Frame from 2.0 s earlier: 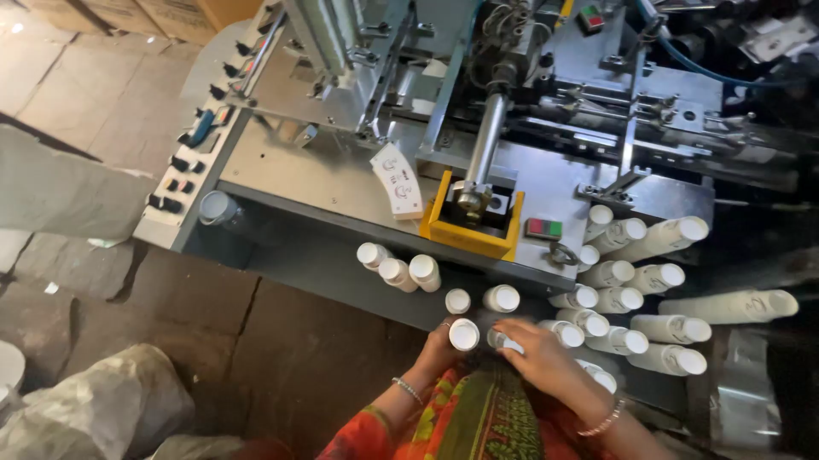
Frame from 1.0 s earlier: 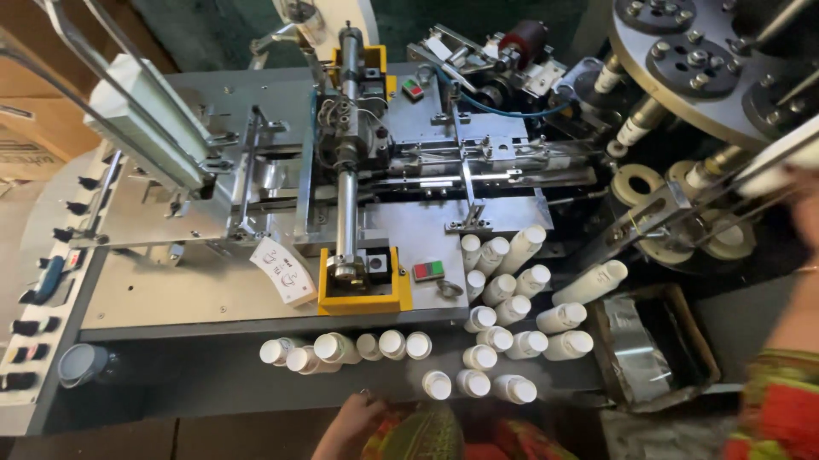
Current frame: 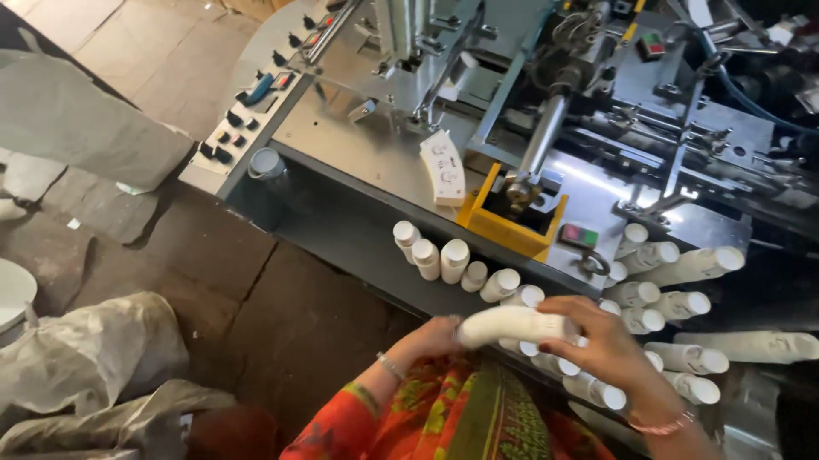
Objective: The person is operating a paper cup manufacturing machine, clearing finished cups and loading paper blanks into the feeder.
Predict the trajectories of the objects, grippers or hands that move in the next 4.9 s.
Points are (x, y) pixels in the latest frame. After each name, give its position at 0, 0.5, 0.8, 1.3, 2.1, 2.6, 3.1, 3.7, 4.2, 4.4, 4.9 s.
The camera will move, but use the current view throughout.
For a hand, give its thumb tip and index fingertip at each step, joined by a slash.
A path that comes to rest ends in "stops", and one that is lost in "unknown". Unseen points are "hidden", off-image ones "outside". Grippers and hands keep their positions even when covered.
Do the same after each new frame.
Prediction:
long stack of paper cups: (514, 325) (469, 291) (456, 296) (446, 274) (441, 256) stops
bundle of printed paper blanks: hidden hidden hidden hidden hidden (335, 158) (309, 177) (303, 161) (288, 115) (309, 135) (340, 159)
left hand: (468, 348)/(464, 328) (445, 301)/(448, 300) (433, 309)/(429, 307) (386, 236)/(393, 230) (326, 163)/(333, 166) (323, 155)/(334, 168) (301, 191)/(310, 193) (313, 183)/(323, 175) (297, 142)/(306, 145) (311, 146)/(322, 145) (331, 156)/(340, 158)
right hand: (543, 345)/(543, 303) (470, 309)/(469, 275) (485, 305)/(490, 268) (484, 286)/(482, 269) (415, 190)/(429, 173) (352, 184)/(361, 167) (324, 190)/(326, 182) (303, 150)/(323, 153) (272, 115)/(297, 108) (320, 136)/(330, 124) (383, 169)/(383, 167)

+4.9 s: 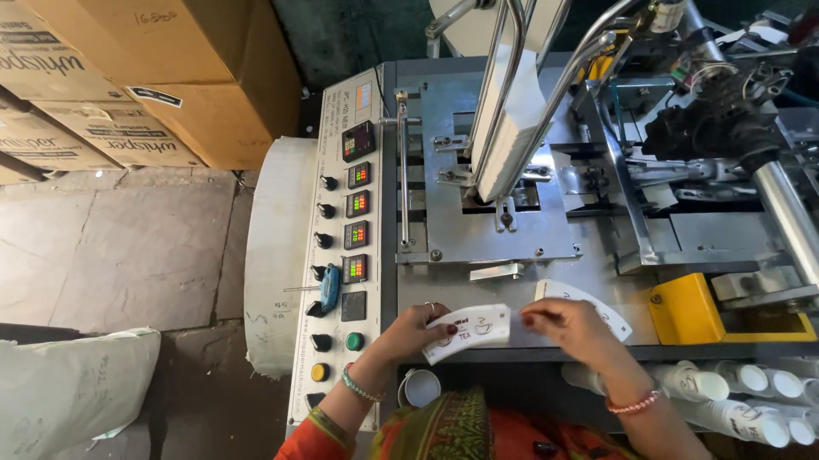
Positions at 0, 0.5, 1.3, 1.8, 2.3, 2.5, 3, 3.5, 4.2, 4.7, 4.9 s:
thin bundle of printed paper blanks: hidden (570, 291) (489, 408) (482, 381) (455, 318) hidden hidden hidden hidden hidden hidden
thin bundle of printed paper blanks: hidden hidden hidden hidden hidden hidden (581, 289) (500, 385) (467, 378) (453, 313) (456, 322)
left hand: (451, 331)/(453, 324) (446, 316)/(443, 316) (493, 433)/(482, 414) (473, 398)/(469, 385) (460, 342)/(440, 309) (451, 343)/(437, 309) (453, 327)/(442, 318) (483, 409)/(486, 395) (478, 395)/(468, 374) (445, 319)/(443, 328) (459, 346)/(437, 312)
right hand: (531, 322)/(521, 317) (571, 319)/(579, 303) (515, 418)/(498, 399) (511, 383)/(486, 365) (475, 320)/(470, 305) (526, 310)/(525, 298) (579, 320)/(588, 300) (518, 401)/(508, 381) (465, 364)/(486, 360) (475, 310)/(458, 293) (471, 319)/(467, 303)

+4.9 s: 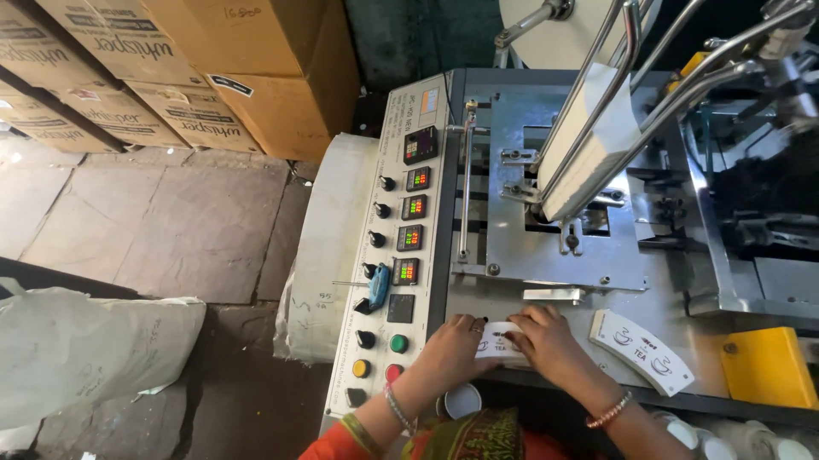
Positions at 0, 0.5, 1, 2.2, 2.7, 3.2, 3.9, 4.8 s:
stack of printed paper blanks: (641, 350) (641, 350) (641, 350) (641, 350) (641, 350) (621, 345) (643, 353) (633, 349)
bundle of printed paper blanks: (500, 348) (500, 348) (500, 348) (500, 348) (507, 331) (535, 321) (536, 327) (535, 328)
thin bundle of printed paper blanks: hidden (604, 328) (530, 380) (508, 358) (505, 324) hidden hidden hidden
left hand: (501, 364)/(480, 326) (490, 362)/(485, 321) (531, 405)/(530, 388) (500, 375)/(505, 359) (487, 355)/(500, 336) (509, 337)/(520, 319) (514, 334)/(519, 321) (516, 362)/(521, 358)
right hand: (514, 338)/(511, 321) (611, 356)/(614, 341) (565, 410)/(565, 400) (545, 372)/(518, 350) (538, 337)/(536, 318) (605, 363)/(612, 344) (592, 339)/(592, 332) (610, 362)/(623, 356)

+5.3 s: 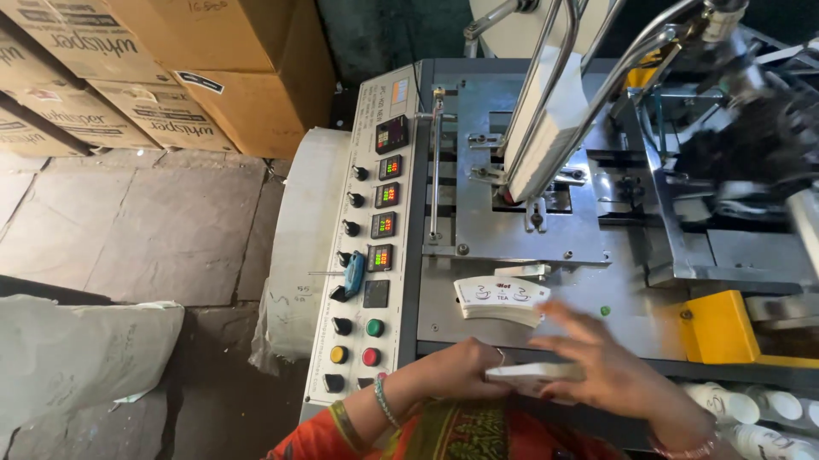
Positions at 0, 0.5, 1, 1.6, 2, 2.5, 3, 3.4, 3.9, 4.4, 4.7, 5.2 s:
stack of printed paper blanks: (534, 373) (496, 385) (488, 359) (511, 280) (507, 332) (505, 325) (505, 316) (497, 335) (514, 220) (501, 263) (561, 196) (580, 75)
left hand: (505, 392)/(507, 378) (506, 412)/(494, 394) (498, 379)/(498, 360) (507, 302)/(491, 286) (496, 350)/(490, 304) (481, 331)/(494, 297) (495, 329)/(486, 294) (466, 329)/(477, 304) (530, 277)/(538, 234) (517, 256)/(507, 205) (447, 226)/(441, 180) (469, 238)/(469, 237)
right hand: (547, 384)/(540, 352) (527, 401)/(518, 386) (486, 344)/(503, 345) (532, 300)/(521, 276) (511, 350)/(519, 300) (526, 343)/(521, 300) (511, 353)/(526, 265) (509, 370)/(524, 287) (537, 292)/(541, 261) (508, 296)/(501, 284) (603, 246)/(612, 219) (560, 145)/(570, 121)

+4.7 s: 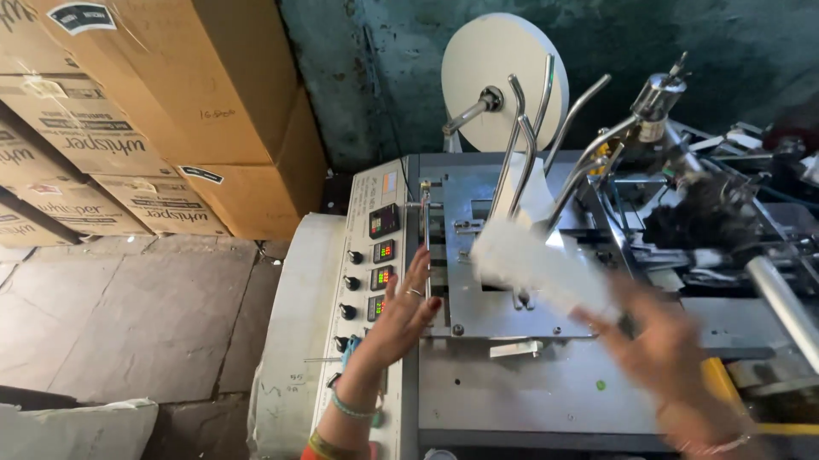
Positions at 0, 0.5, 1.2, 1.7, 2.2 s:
stack of printed paper blanks: (540, 268) (541, 171) (543, 163) stops
left hand: (441, 301)/(432, 259) (462, 311)/(461, 310) (517, 268)/(509, 268) (524, 239)/(516, 237) (546, 423)/(547, 428)
right hand: (582, 314)/(587, 288) (532, 229)/(538, 209) (571, 459)/(568, 450) unknown

